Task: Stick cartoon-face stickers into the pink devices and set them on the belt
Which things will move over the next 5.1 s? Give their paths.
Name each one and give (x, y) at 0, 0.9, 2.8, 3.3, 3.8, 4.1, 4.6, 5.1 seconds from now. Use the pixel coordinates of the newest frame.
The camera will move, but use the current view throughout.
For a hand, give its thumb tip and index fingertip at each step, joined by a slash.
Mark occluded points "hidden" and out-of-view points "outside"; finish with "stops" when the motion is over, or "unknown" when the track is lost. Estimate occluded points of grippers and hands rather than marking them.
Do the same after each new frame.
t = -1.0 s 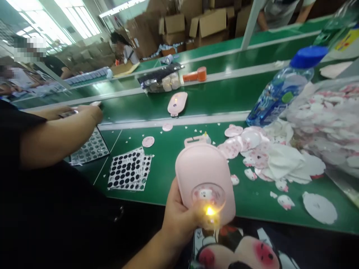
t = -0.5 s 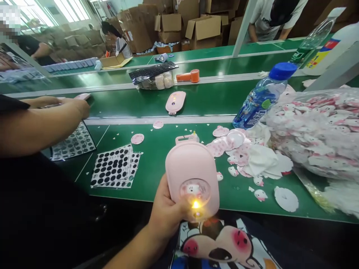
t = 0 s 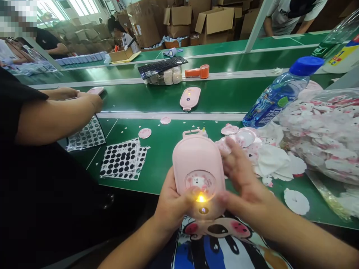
pink oval device: (199, 176) (200, 174) (186, 90) (194, 86) stops
pink oval device: (95, 92) (95, 92) (95, 92) (139, 53) (139, 73) (155, 149) (183, 171) (182, 176)
left hand: (199, 187)/(190, 167) (202, 187)/(192, 168) (184, 83)/(182, 85) (147, 70)/(146, 73) (136, 86)/(140, 84) (154, 142)/(151, 131) (175, 172)/(172, 158) (175, 176)/(171, 158)

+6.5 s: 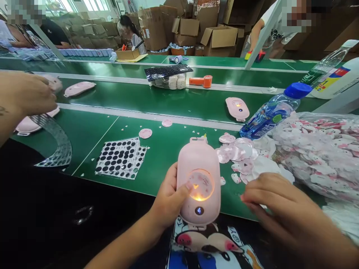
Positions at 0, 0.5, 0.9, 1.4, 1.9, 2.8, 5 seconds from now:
pink oval device: (199, 182) (208, 184) (207, 186) (204, 185) (204, 184) (185, 175) (193, 173)
round pink patterned disc: (200, 185) (212, 186) (210, 191) (208, 189) (209, 188) (187, 174) (193, 179)
small clear glue bottle: (204, 140) (204, 140) (204, 140) (204, 140) (204, 140) (204, 140) (240, 193)
left hand: (192, 180)/(189, 164) (204, 183)/(197, 163) (202, 180)/(197, 163) (200, 178)/(196, 165) (201, 186)/(194, 164) (182, 174)/(178, 160) (189, 184)/(186, 159)
right hand: (256, 208)/(243, 207) (218, 184)/(222, 150) (217, 190)/(225, 156) (217, 194)/(232, 153) (218, 191)/(230, 154) (207, 154)/(218, 131) (249, 203)/(235, 180)

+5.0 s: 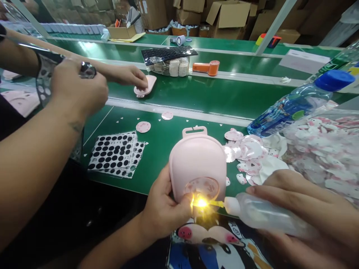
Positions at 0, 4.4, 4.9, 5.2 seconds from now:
pink oval device: (197, 176) (193, 189) (198, 196) (209, 204)
round pink patterned disc: (201, 190) (195, 194) (199, 198) (210, 206)
small clear glue bottle: (264, 214) (208, 143) stops
white cartoon-face sticker: hidden (348, 153) (294, 176) (250, 195)
left hand: (195, 191)/(191, 163) (196, 192)/(182, 168) (197, 196)/(189, 171) (205, 210)/(202, 176)
right hand: (265, 217)/(251, 191) (340, 161)/(326, 156) unknown

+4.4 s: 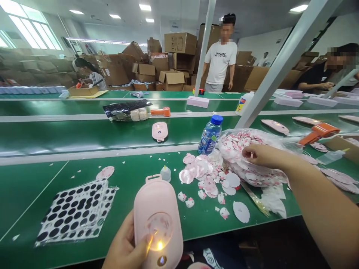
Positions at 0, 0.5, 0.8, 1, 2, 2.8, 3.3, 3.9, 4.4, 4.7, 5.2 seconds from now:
pink oval device: (158, 224) (163, 230) (174, 234) (173, 236) (170, 228) (170, 232) (171, 233) (168, 231) (168, 237) (166, 238) (169, 241)
round pink patterned disc: (159, 229) (165, 231) (175, 235) (174, 236) (173, 227) (173, 231) (174, 233) (170, 229) (169, 235) (167, 235) (171, 239)
white cartoon-face sticker: (252, 155) (225, 181) (198, 208) (170, 237) (171, 230) (171, 229) (173, 231) (187, 228) (197, 201) (198, 200) hidden
left hand: (156, 225)/(148, 206) (159, 229)/(155, 207) (169, 241)/(166, 208) (171, 245)/(168, 208) (166, 235)/(159, 204) (167, 237)/(163, 205) (167, 242)/(162, 208) (161, 235)/(159, 205) (161, 241)/(160, 208) (157, 241)/(156, 209) (162, 245)/(161, 210)

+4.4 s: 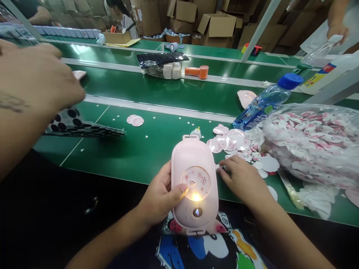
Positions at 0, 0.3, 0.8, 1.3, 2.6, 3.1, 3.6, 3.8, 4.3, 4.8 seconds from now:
pink oval device: (194, 185) (191, 184) (194, 188) (201, 189) (201, 190) (201, 192) (200, 192) (195, 189) (189, 186) (199, 192)
round pink patterned disc: (196, 183) (192, 183) (196, 186) (205, 196) (204, 195) (202, 192) (200, 188) (194, 185) (190, 182) (202, 191)
white cartoon-face sticker: (218, 168) (218, 168) hidden hidden hidden hidden hidden (229, 166) (224, 167) (200, 190)
left hand: (188, 185)/(188, 161) (184, 184)/(183, 161) (189, 188)/(188, 162) (197, 199)/(197, 168) (197, 195)/(197, 167) (197, 191)/(196, 168) (195, 187)/(194, 168) (189, 184)/(188, 166) (185, 182)/(183, 164) (196, 190)/(195, 166)
right hand: (222, 168)/(219, 167) (225, 168)/(220, 166) (225, 166)/(226, 156) (203, 185)/(217, 145) (211, 183)/(219, 143) (225, 167)/(219, 143) (242, 158)/(240, 168) (239, 161)/(235, 160) (224, 172)/(220, 165) (202, 196)/(195, 182)

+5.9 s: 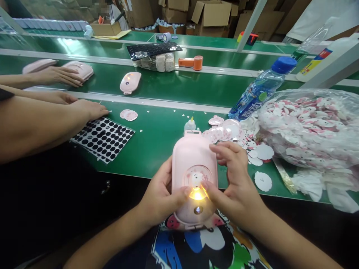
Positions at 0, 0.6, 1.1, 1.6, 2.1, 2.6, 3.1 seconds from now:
pink oval device: (195, 180) (197, 169) stops
left hand: (192, 188)/(187, 156) (201, 193)/(190, 155) (201, 190)/(190, 155) stops
right hand: (207, 181)/(210, 149) (198, 185)/(212, 142) (200, 184)/(212, 141) (202, 183)/(211, 142) (201, 185)/(210, 143) (202, 183)/(210, 143) (201, 185)/(210, 142)

